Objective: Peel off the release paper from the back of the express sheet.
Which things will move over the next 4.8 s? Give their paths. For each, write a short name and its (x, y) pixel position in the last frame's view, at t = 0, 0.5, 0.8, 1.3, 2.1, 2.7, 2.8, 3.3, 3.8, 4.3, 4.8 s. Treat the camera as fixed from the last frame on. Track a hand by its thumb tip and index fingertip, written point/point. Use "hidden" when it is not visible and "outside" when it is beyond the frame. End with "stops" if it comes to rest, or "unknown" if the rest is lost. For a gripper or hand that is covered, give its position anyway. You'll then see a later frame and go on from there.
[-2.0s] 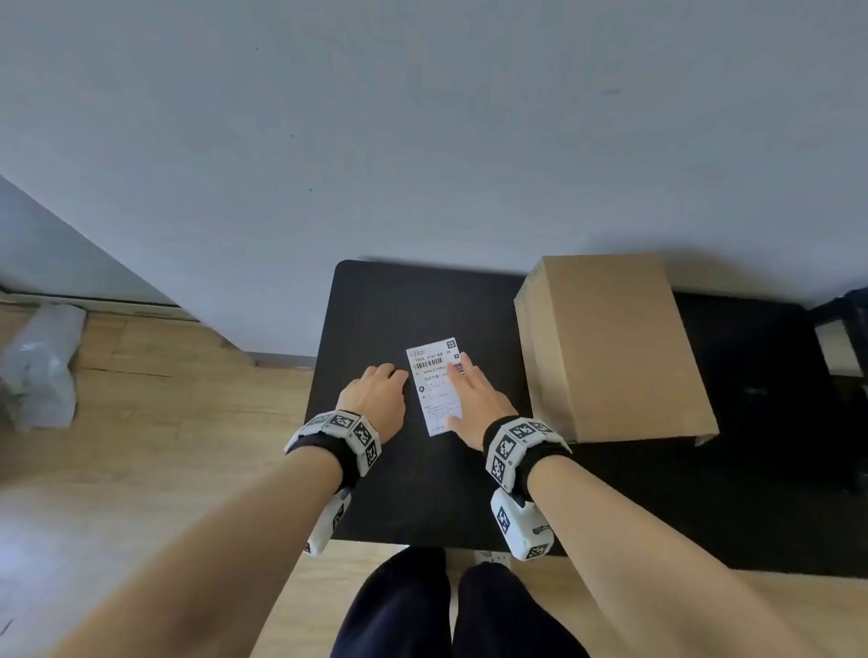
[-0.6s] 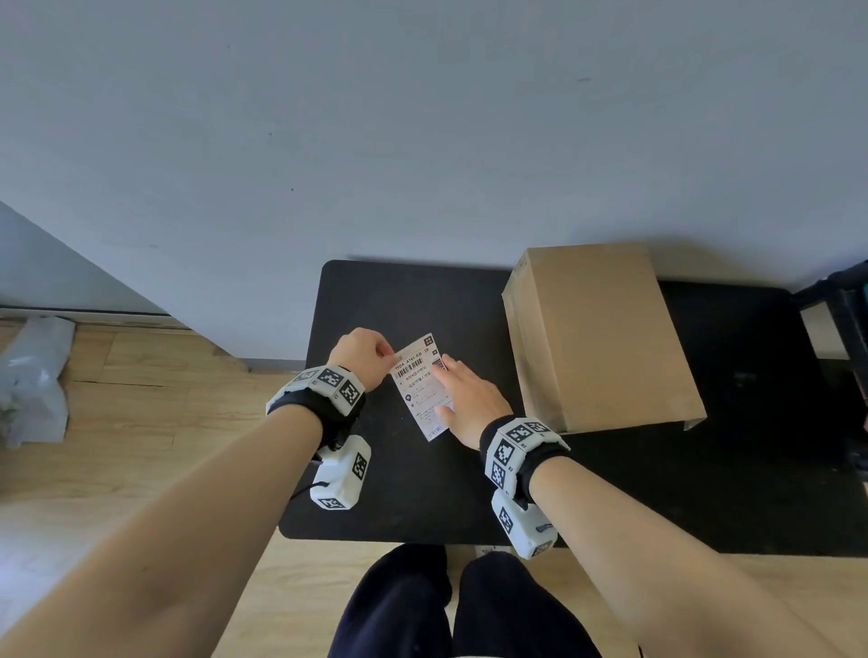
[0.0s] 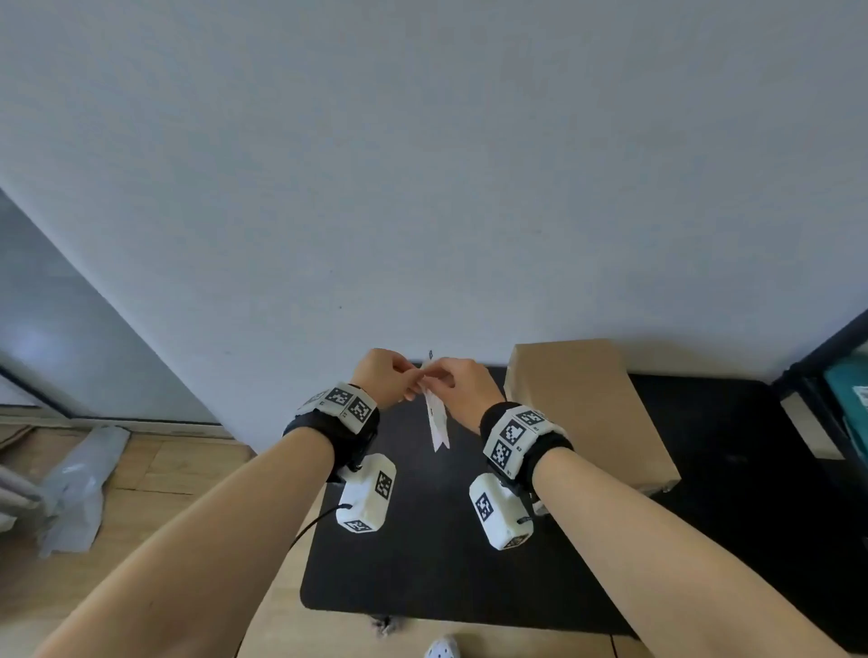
printed white shipping label: (435, 411) (446, 390) (446, 390) (456, 390) (444, 388) (435, 379) (434, 381) (451, 368) (463, 372) (492, 374) (509, 366)
blank white release paper: hidden hidden hidden hidden hidden hidden hidden (438, 395) (430, 374) (423, 392) (428, 427)
left hand: (424, 369)/(420, 384) (434, 344)/(441, 355) (445, 335)/(448, 346) (451, 334)/(453, 346) (446, 338)/(447, 352) (445, 346)/(449, 353) (443, 346)/(447, 353) (418, 359)/(415, 358) (411, 364)/(409, 355) (377, 391)/(389, 398) (404, 412)/(407, 421)
right hand: (423, 377)/(419, 377) (442, 352)/(441, 351) (450, 346)/(445, 346) (455, 344)/(451, 347) (447, 347)/(444, 351) (449, 350)/(446, 354) (455, 348)/(450, 351) (477, 344)/(471, 347) (487, 348)/(482, 349) (529, 344)/(522, 344) (543, 344)/(537, 343)

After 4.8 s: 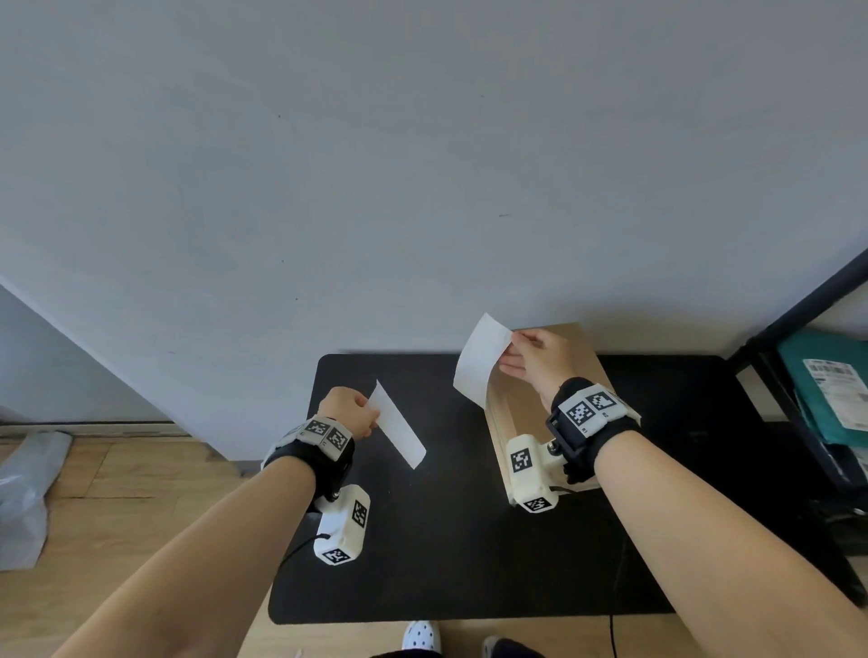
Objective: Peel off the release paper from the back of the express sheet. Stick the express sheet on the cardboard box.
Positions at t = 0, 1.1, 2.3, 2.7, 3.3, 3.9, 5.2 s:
printed white shipping label: (480, 360) (450, 325) (553, 384) (554, 389) (552, 391) (546, 391) (559, 389)
left hand: (371, 413)/(375, 423) (422, 329)/(423, 334) (544, 398)/(536, 397) (544, 399)/(537, 395) (538, 401)/(536, 398) (542, 420)/(511, 383) (543, 449)/(505, 382)
right hand: (514, 335)/(508, 333) (490, 289)/(487, 305) (578, 392)/(588, 382) (576, 394)/(590, 385) (577, 396)/(585, 385) (573, 391)/(556, 358) (573, 450)/(541, 421)

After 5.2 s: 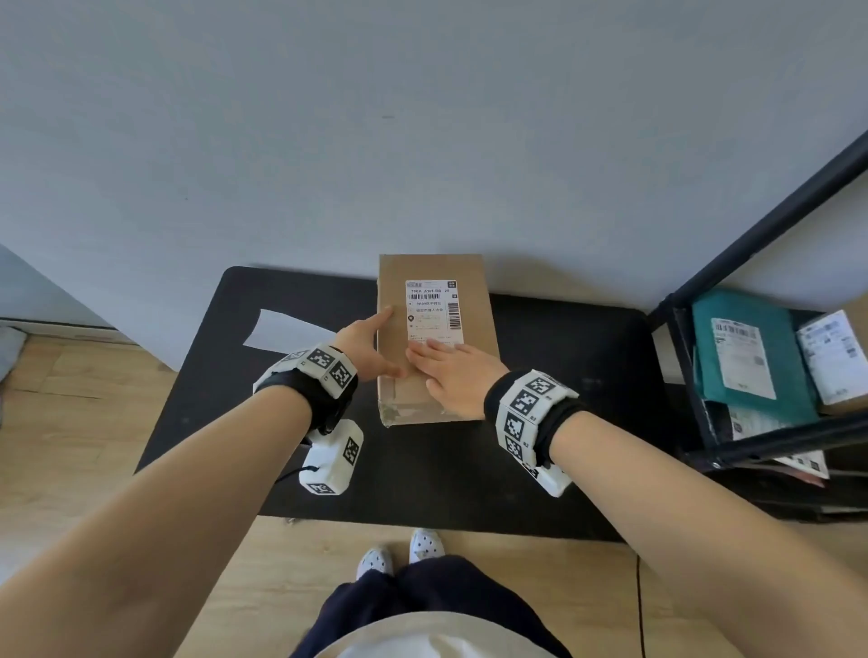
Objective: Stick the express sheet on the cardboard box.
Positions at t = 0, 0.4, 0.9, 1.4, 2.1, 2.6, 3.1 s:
right hand: (426, 375)/(408, 347) (448, 382)/(430, 349) (463, 381)/(451, 347) (448, 341)/(443, 309) (398, 321)/(393, 293) (409, 353)/(403, 316) (420, 386)/(414, 347)

